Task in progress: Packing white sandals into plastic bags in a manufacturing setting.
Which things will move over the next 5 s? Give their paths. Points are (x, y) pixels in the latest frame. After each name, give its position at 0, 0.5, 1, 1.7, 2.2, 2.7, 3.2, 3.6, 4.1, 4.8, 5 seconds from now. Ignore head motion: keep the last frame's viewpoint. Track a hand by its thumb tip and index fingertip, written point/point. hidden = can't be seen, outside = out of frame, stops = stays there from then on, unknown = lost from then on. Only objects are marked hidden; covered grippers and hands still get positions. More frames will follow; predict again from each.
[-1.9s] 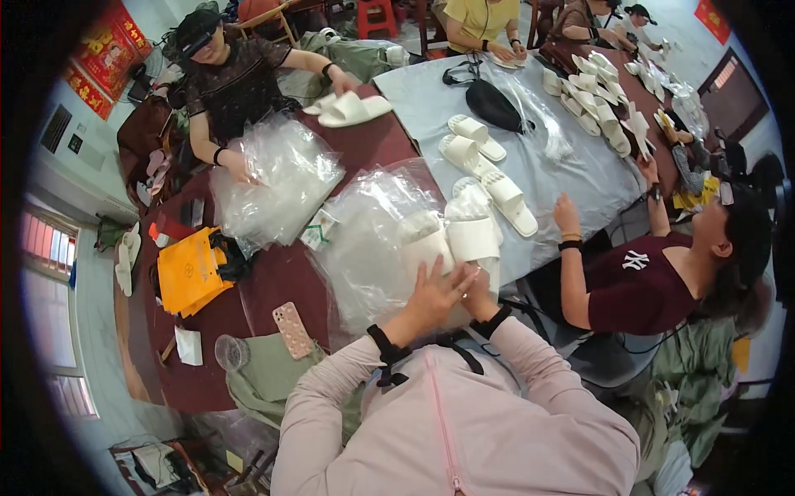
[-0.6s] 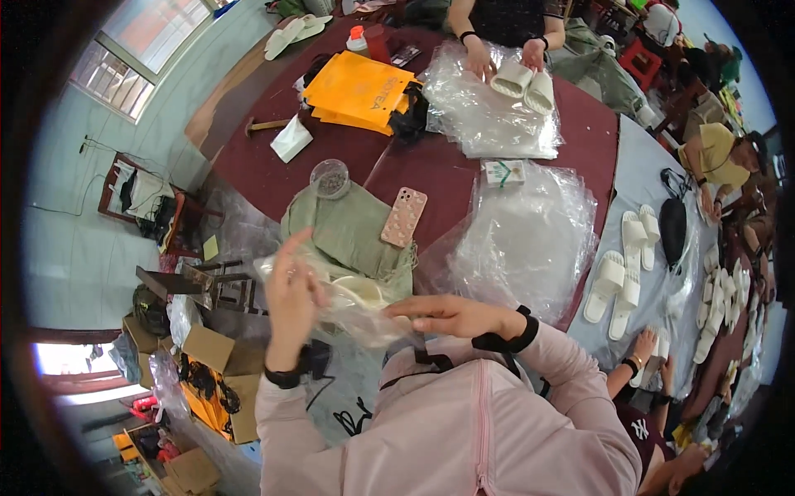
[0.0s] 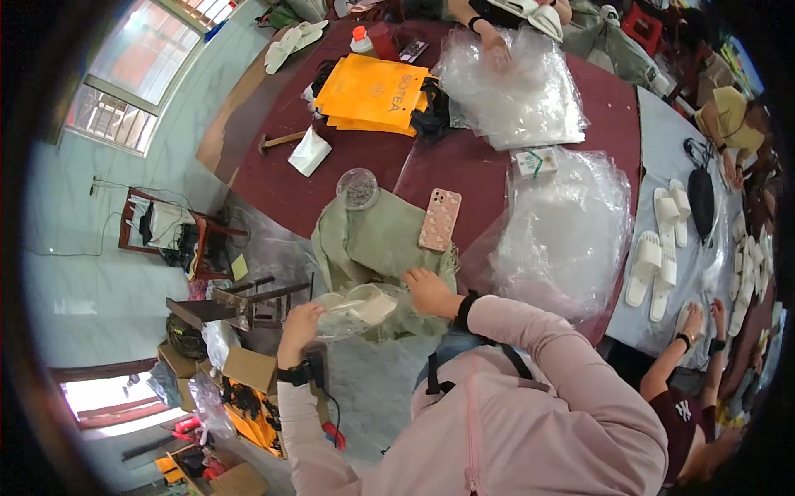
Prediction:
clear plastic bag: (352, 312) (371, 314) (401, 286) hidden hidden hidden hidden hidden hidden hidden hidden
clear plastic bag: hidden hidden (479, 201) (461, 169) (466, 157) (461, 147) (469, 137) (503, 118) hidden hidden hidden
left hand: (320, 310)/(321, 309) (342, 300)/(344, 303) (402, 280)/(398, 272) (451, 151)/(418, 171) (459, 149)/(414, 146) (447, 141)/(431, 150) (459, 149)/(466, 146) (510, 162)/(513, 157) (537, 279)/(542, 272) (542, 261)/(544, 238) (535, 243)/(531, 220)
right hand: (417, 293)/(406, 277) (440, 329)/(443, 328) (437, 313)/(420, 301) (538, 288)/(554, 259) (554, 279)/(581, 254) (555, 274)/(582, 254) (556, 276)/(582, 258) (557, 272)/(583, 256) (594, 267)/(583, 259) (596, 282)/(604, 276) (601, 277)/(607, 271)

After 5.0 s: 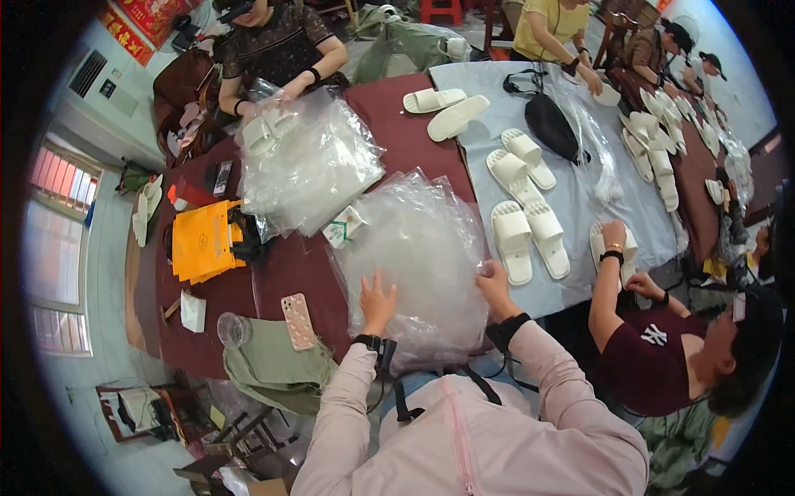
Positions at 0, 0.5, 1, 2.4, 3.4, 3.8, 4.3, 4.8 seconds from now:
pair of white sandals: (529, 241) (529, 241) (529, 241) (532, 240) (502, 280) (457, 301) (453, 312) (455, 313)
small white and green box: (343, 227) (343, 227) (339, 222) (363, 225) (363, 225) (363, 225) (369, 223) (347, 217)
left hand: (393, 289)/(378, 271) (377, 266)/(373, 251) (349, 242)/(334, 218) (426, 348)/(432, 327) (416, 333)/(419, 316) (400, 328)/(407, 318) (374, 239)/(365, 214) (357, 234)/(342, 213)
right hand: (475, 279)/(479, 268) (466, 266)/(467, 248) (461, 254)/(465, 243) (529, 258)/(534, 248) (523, 297)/(514, 281) (452, 312)/(456, 303) (452, 333)/(457, 322) (454, 336)/(459, 324)

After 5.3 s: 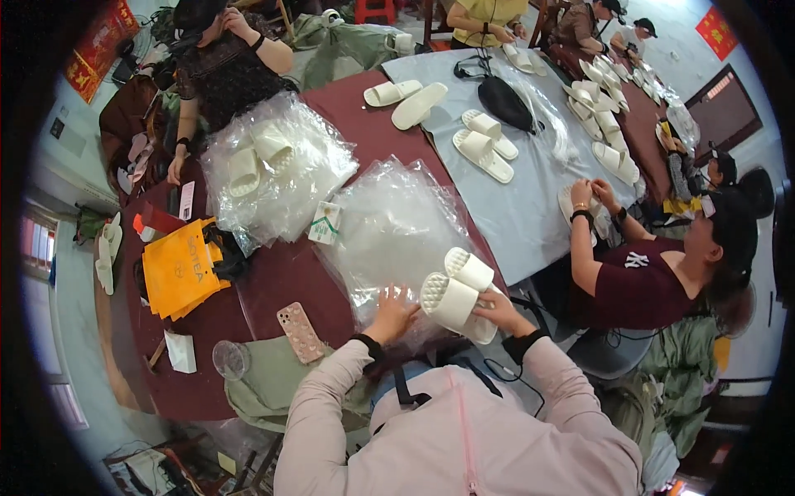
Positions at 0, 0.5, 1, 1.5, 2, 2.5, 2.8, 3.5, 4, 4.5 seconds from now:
pair of white sandals: (460, 294) (462, 343) (468, 328) (490, 314) (500, 303) (491, 266) (475, 267) (459, 248) (437, 229) (357, 352)
clear plastic bag: hidden hidden hidden hidden hidden (399, 259) (399, 260) (421, 250) (427, 239) (356, 344)
left hand: (412, 313)/(417, 302) (416, 324)/(424, 299) (411, 291)/(414, 279) (435, 268)/(443, 255) (438, 248)/(443, 243) (442, 280)/(437, 272) (430, 276)/(419, 260) (471, 278)/(482, 250) (488, 291)/(506, 268) (451, 359)/(454, 353)
right hand: (474, 312)/(469, 298) (477, 346)/(466, 337) (486, 334)/(475, 325) (506, 319)/(495, 311) (516, 309)/(507, 301) (494, 278)/(494, 273) (474, 289)/(473, 283) (463, 287)/(458, 272) (445, 276)/(439, 254) (414, 370)/(387, 366)

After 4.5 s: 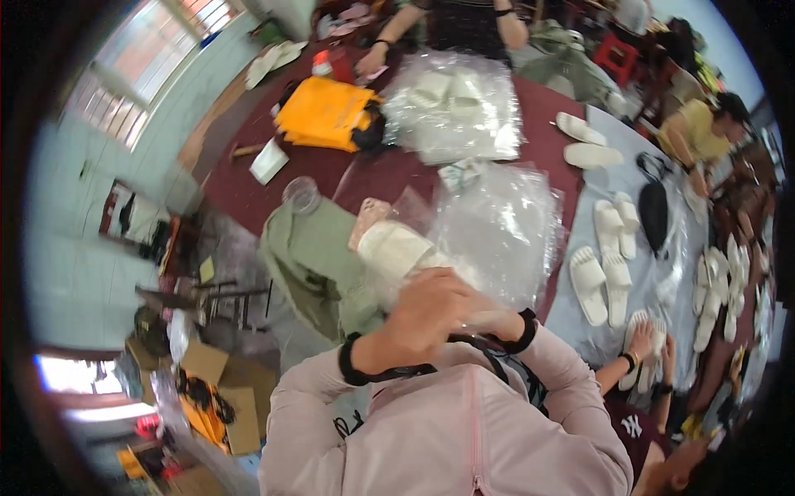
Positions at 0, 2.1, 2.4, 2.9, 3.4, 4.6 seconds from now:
clear plastic bag: (407, 252) (349, 298) (347, 301) (347, 301) hidden hidden
left hand: (460, 316)/(466, 313) (340, 284)/(352, 287) (353, 311)/(355, 303) (337, 382)/(335, 381) (471, 348)/(472, 345) (422, 353)/(423, 349)
right hand: (421, 315)/(408, 293) (491, 287)/(522, 270) (481, 296)/(489, 266) (462, 306)/(464, 279) (468, 310)/(478, 285) (460, 312)/(467, 288)

